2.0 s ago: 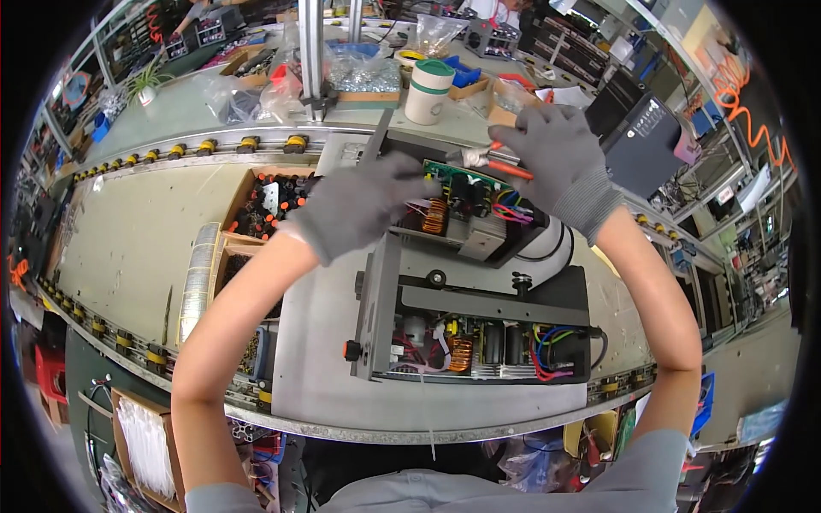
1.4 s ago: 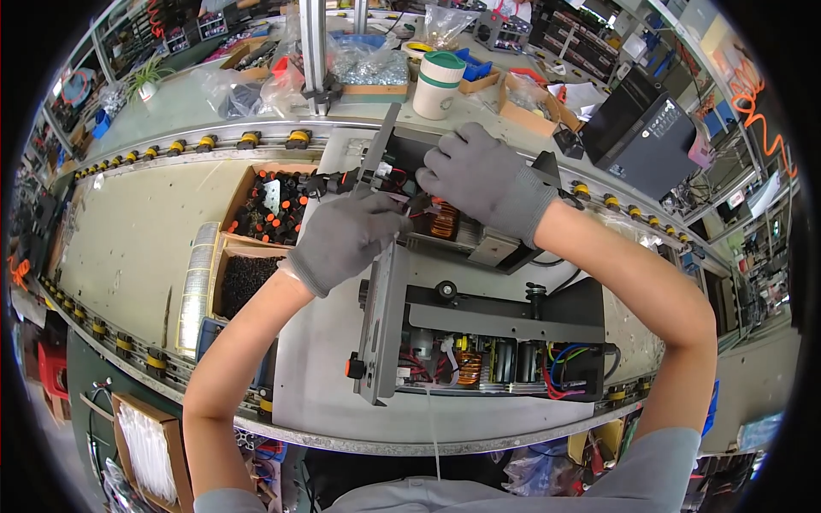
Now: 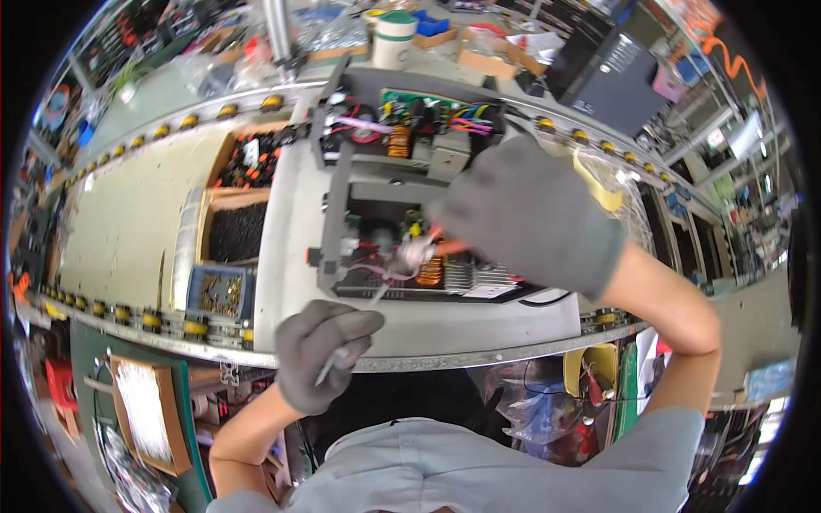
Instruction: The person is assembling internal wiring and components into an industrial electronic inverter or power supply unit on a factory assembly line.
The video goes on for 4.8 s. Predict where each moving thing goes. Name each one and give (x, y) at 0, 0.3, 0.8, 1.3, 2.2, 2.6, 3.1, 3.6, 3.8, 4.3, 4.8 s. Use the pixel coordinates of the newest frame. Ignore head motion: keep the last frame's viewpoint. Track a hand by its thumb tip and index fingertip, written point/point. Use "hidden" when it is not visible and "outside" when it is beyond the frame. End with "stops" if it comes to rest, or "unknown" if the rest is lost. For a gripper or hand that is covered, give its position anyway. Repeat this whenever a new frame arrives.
orange-handled cutting pliers: (434, 246) (723, 353) (670, 422) (636, 453) hidden hidden hidden hidden hidden hidden hidden
red glue squeeze bottle: (676, 343) (676, 343) (676, 343) (678, 342) (649, 48) (571, 26) (513, 65) (497, 68) (497, 67) (517, 45) (370, 65)
open grey inverter unit: (410, 131) (410, 131) (410, 131) (410, 131) (408, 121) (411, 121) (410, 122) (410, 123) (407, 121) (398, 106) (410, 132)
open grey inverter unit: (417, 244) (417, 244) (434, 244) (412, 277) (431, 278) stops
white cable tie tail: (328, 367) (638, 97) hidden hidden hidden hidden hidden hidden hidden hidden hidden
left hand: (375, 337)/(379, 313) (593, 123)/(624, 62) (385, 209)/(392, 181) (352, 245)/(370, 224) (463, 157)/(476, 130) (474, 170)/(476, 132) (477, 170)/(477, 133) (477, 171)/(478, 135) (479, 169)/(477, 133) (304, 95)/(303, 89) (331, 154)/(318, 137)
right hand: (483, 229)/(464, 211) (713, 343)/(735, 335) (647, 439)/(659, 447) (658, 333)/(668, 342) (656, 36)/(659, 32) (584, 13)/(593, 6) (503, 60)/(521, 40) (488, 63)/(504, 46) (489, 61)/(505, 44) (514, 23)/(530, 17) (349, 66)/(353, 42)

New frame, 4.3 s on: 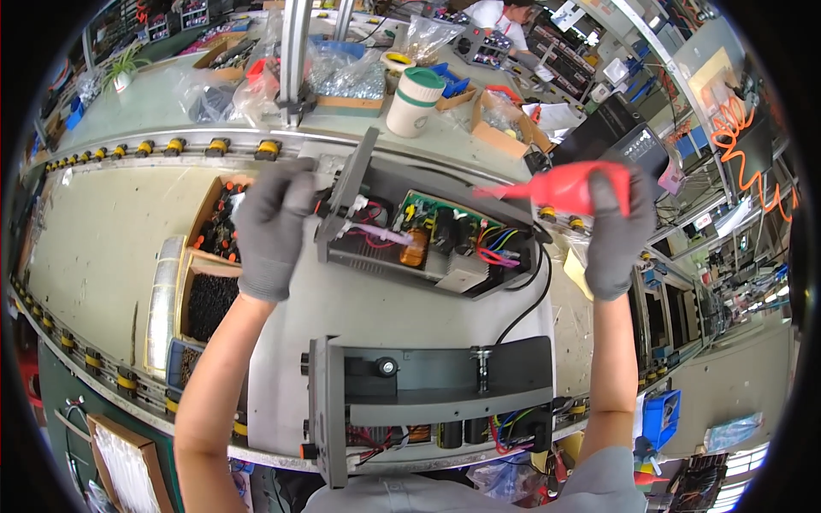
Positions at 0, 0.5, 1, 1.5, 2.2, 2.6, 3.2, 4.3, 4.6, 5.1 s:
red glue squeeze bottle: (577, 189) (408, 169) (404, 173) (413, 178) (486, 217) (429, 230) (431, 226) (440, 179) (443, 170) (444, 167)
open grey inverter unit: (430, 228) (425, 234) (420, 235) (421, 235) (428, 206) (434, 209) (437, 206) (432, 203) stops
left hand: (320, 191)/(317, 177) (335, 248)/(320, 217) (333, 247)/(321, 217) (336, 245)/(324, 216) (357, 195)/(345, 180) (361, 205)/(351, 189) (361, 198)/(351, 187) (357, 171)/(357, 173) stops
right hand: (588, 170)/(600, 156) (383, 169)/(394, 136) (380, 174)/(389, 144) (387, 176)/(397, 151) (462, 206)/(481, 164) (415, 227)/(416, 201) (416, 224)/(419, 203) (427, 175)/(447, 144) (436, 167)/(454, 137) (434, 166)/(454, 137)

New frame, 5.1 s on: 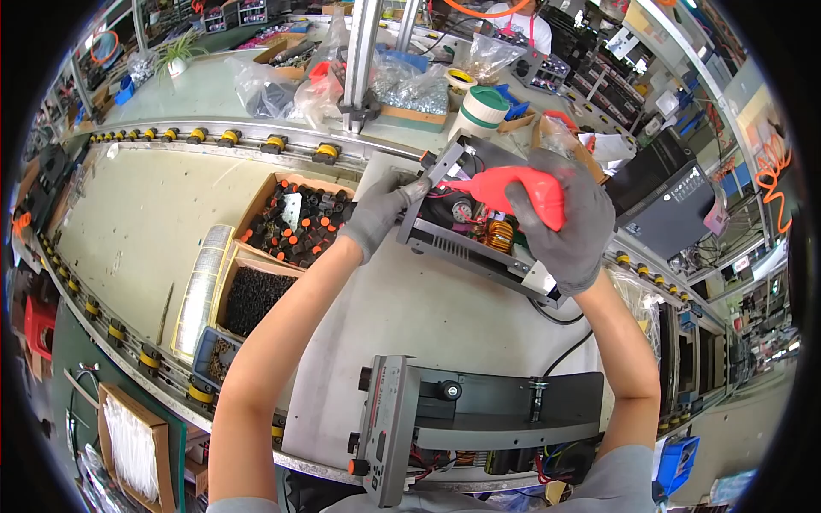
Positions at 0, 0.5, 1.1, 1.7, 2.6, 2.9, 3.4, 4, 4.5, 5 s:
red glue squeeze bottle: (516, 192) (529, 191) (532, 187) (553, 197) (505, 187) (567, 212) (536, 218) (537, 206) (639, 240) (667, 478)
open grey inverter unit: (494, 221) (497, 225) (498, 226) (498, 235) (500, 237) (495, 255) (490, 259) stops
left hand: (425, 181)/(422, 185) (423, 185)/(420, 188) (421, 188)/(419, 190) (410, 206)/(409, 199) (411, 205)/(408, 201) (397, 243)/(395, 221) (392, 253)/(393, 229) (392, 252)/(393, 229) (385, 244)/(381, 223) (519, 499)/(539, 469)
right hand: (509, 191)/(532, 164) (527, 187)/(551, 163) (519, 184)/(551, 158) (558, 187)/(581, 163) (499, 182)/(524, 158) (567, 199)/(587, 170) (532, 209)/(559, 180) (533, 194)/(559, 169) (678, 242)/(663, 224) (677, 503)/(711, 454)

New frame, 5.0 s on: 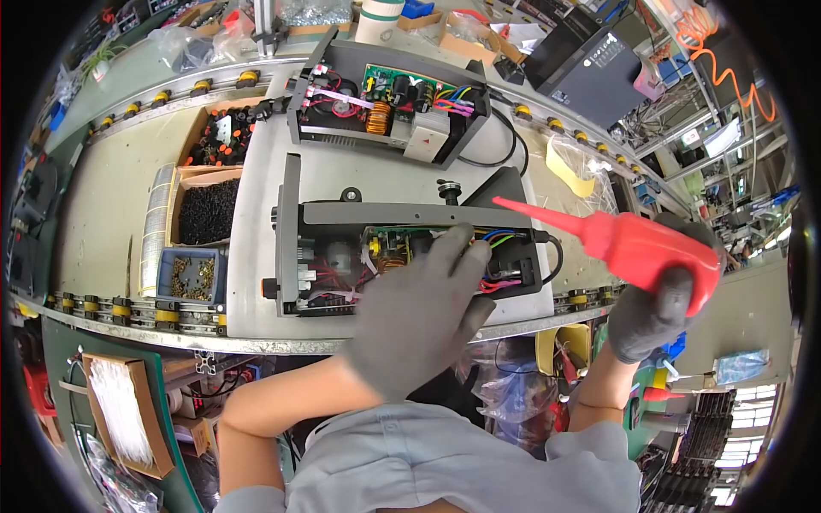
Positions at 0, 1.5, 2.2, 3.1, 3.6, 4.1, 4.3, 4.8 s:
red glue squeeze bottle: (644, 251) (560, 252) (353, 232) (392, 228) (449, 254) (429, 246) (413, 248) (413, 267)
open grey inverter unit: (404, 250) (404, 250) (376, 239) (387, 228) (413, 201) (414, 202) (413, 202) (406, 205)
left hand: (476, 308)/(480, 257) (448, 337)/(458, 302) (283, 327)/(254, 296) (305, 288)/(281, 237) (300, 227)/(283, 203) (309, 225)/(290, 201) (305, 224)/(288, 202) (298, 222)/(281, 197)
right hand: (673, 272)/(689, 225) (549, 252)/(597, 202) (339, 244)/(331, 200) (385, 243)/(385, 184) (435, 256)/(466, 226) (409, 249)/(432, 218) (394, 254)/(403, 212) (392, 281)/(438, 238)

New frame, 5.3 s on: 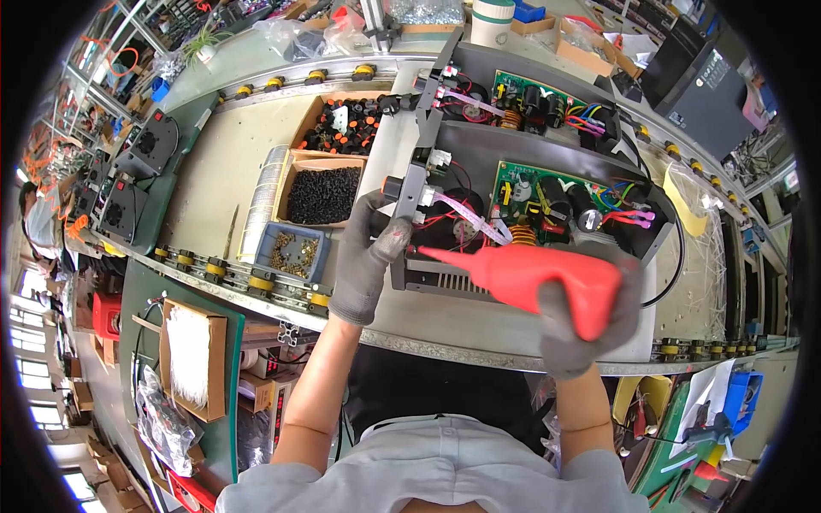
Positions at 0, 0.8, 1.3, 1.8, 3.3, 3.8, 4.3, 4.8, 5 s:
red glue squeeze bottle: (541, 280) (542, 275) (554, 269) (582, 278) (641, 356) (558, 310) (561, 291) (680, 324) (747, 393)
open grey inverter unit: (526, 215) (529, 213) (531, 215) (530, 216) (519, 259) (516, 255) (517, 257) (515, 267) (522, 263)
left hand: (407, 223)/(394, 194) (409, 224)/(394, 194) (408, 229)/(395, 197) (408, 227)/(395, 195) (400, 298)/(392, 234) (399, 306)/(395, 242) (398, 307)/(394, 241) (390, 292)/(378, 242) (350, 269)/(351, 239)
right hand: (508, 282)/(565, 255) (521, 288)/(590, 250) (520, 289)/(587, 252) (555, 300)/(599, 273) (602, 379)/(657, 308) (542, 325)/(608, 270) (547, 307)/(598, 262) (725, 353)/(732, 309) (742, 421)/(752, 391)

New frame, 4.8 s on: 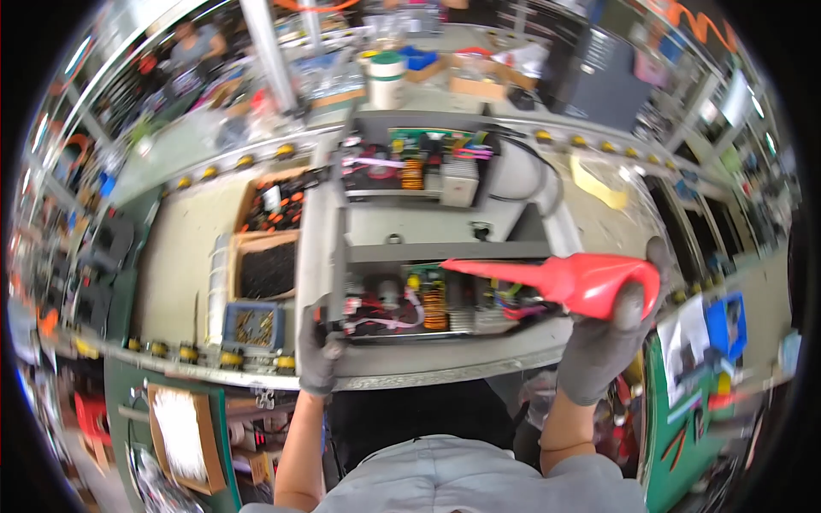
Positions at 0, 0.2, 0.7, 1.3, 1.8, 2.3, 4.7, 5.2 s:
red glue squeeze bottle: (590, 283) (713, 312) (696, 333) (694, 333) (694, 333) (694, 333) (694, 333) hidden
open grey inverter unit: (416, 159) (416, 159) (416, 159) (409, 162) (431, 180) (453, 186) hidden hidden
pallet covered with white foam sheet: (436, 227) (436, 227) (436, 227) (436, 227) (431, 251) (441, 254) hidden hidden
left hand: (340, 340)/(323, 302) (304, 329)/(300, 304) (293, 317)/(295, 298) (324, 209)/(323, 188) (362, 218)/(351, 205) (348, 181)/(347, 170) unknown
right hand: (639, 286)/(643, 250) (716, 337)/(716, 308) (684, 329)/(697, 325) (638, 319)/(656, 306) (573, 296)/(591, 276) (582, 291)/(593, 276) (516, 292)/(522, 294) (514, 286)/(515, 281)

